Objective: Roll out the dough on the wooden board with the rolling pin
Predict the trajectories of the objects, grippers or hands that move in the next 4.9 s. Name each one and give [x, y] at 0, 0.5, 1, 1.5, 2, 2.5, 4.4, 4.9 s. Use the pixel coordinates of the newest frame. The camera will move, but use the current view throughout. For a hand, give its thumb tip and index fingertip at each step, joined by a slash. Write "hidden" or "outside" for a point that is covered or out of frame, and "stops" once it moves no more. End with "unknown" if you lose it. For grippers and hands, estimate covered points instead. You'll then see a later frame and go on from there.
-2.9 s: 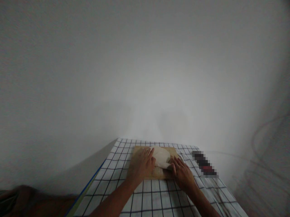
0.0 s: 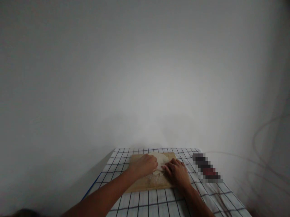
wooden rolling pin: [159, 168] [158, 171] [153, 153] [155, 159] stops
left hand: [156, 166]/[154, 168] [152, 163]/[152, 166] [148, 148]/[147, 153] [148, 153]/[149, 149] [147, 149]/[147, 150] [147, 153]/[147, 152] unknown
right hand: [164, 166]/[166, 168] [163, 172]/[166, 169] [156, 156]/[162, 156] [159, 149]/[160, 152] [159, 147]/[160, 151] unknown

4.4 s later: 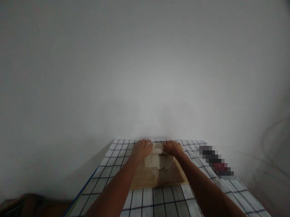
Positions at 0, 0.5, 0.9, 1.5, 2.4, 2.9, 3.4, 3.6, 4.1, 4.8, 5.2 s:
wooden rolling pin: [157, 151] [157, 151] [157, 153] [154, 166] [175, 140] [188, 136] [188, 138] [186, 138] [182, 140] stops
flat dough sheet: [159, 159] [159, 159] [159, 159] [159, 159] [158, 156] [164, 146] [164, 166] [164, 166] [163, 165] [161, 165] [161, 165]
right hand: [165, 143]/[166, 147] [165, 143]/[166, 145] [166, 147]/[166, 149] [164, 163]/[164, 155] [182, 148]/[179, 148] [192, 146]/[189, 145] [191, 147]/[188, 146] [190, 148]/[187, 147] [187, 149]/[184, 149] stops

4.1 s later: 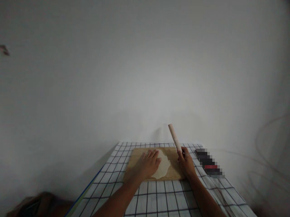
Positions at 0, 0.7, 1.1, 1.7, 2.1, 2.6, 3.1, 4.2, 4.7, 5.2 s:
wooden rolling pin: [176, 142] [176, 142] [176, 143] [163, 155] [160, 167] [159, 170] [160, 165] [168, 150] [176, 147] [165, 159]
left hand: [160, 161]/[160, 155] [171, 180]/[162, 166] [166, 181]/[163, 164] [148, 155]/[152, 152] [158, 148]/[162, 146] [160, 151]/[164, 147] unknown
right hand: [179, 150]/[178, 150] [178, 150]/[178, 151] [178, 150]/[178, 152] [170, 161]/[171, 162] [166, 174]/[165, 173] [166, 179]/[165, 174] [167, 170]/[167, 172] [181, 151]/[182, 162] [188, 150]/[187, 161] [180, 154]/[179, 163]

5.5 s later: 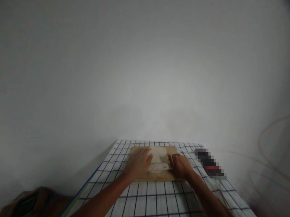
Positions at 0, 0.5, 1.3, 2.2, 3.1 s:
wooden rolling pin: [159, 166] [159, 164] [157, 167] [157, 165] [154, 157]
left hand: [152, 156]/[153, 151] [150, 152]/[151, 148] [148, 159]/[151, 152] [148, 154]/[152, 147] [147, 146]/[146, 144]
right hand: [169, 157]/[171, 163] [167, 150]/[164, 149] [168, 157]/[166, 154] [167, 159]/[165, 151] [162, 142]/[164, 145]

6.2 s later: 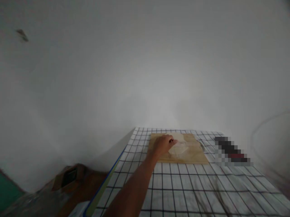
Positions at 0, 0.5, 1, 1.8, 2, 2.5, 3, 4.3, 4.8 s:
left hand: [177, 141]/[173, 143] [177, 140]/[172, 143] [173, 138]/[173, 140] [165, 135]/[165, 133] unknown

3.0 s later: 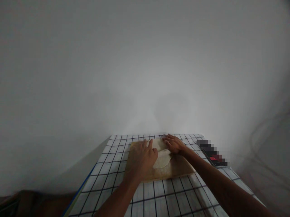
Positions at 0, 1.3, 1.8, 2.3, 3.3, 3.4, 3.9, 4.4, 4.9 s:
wooden rolling pin: [162, 153] [161, 152] [160, 150] [162, 153] [174, 138] [180, 133] [180, 133] [182, 133] [175, 159]
right hand: [165, 140]/[162, 139] [165, 141]/[163, 137] [161, 138]/[160, 135] [169, 145]/[165, 141] [185, 139]/[183, 147] [188, 137]/[185, 148] [186, 140]/[186, 149] [186, 141]/[184, 142] [186, 154]/[194, 162]

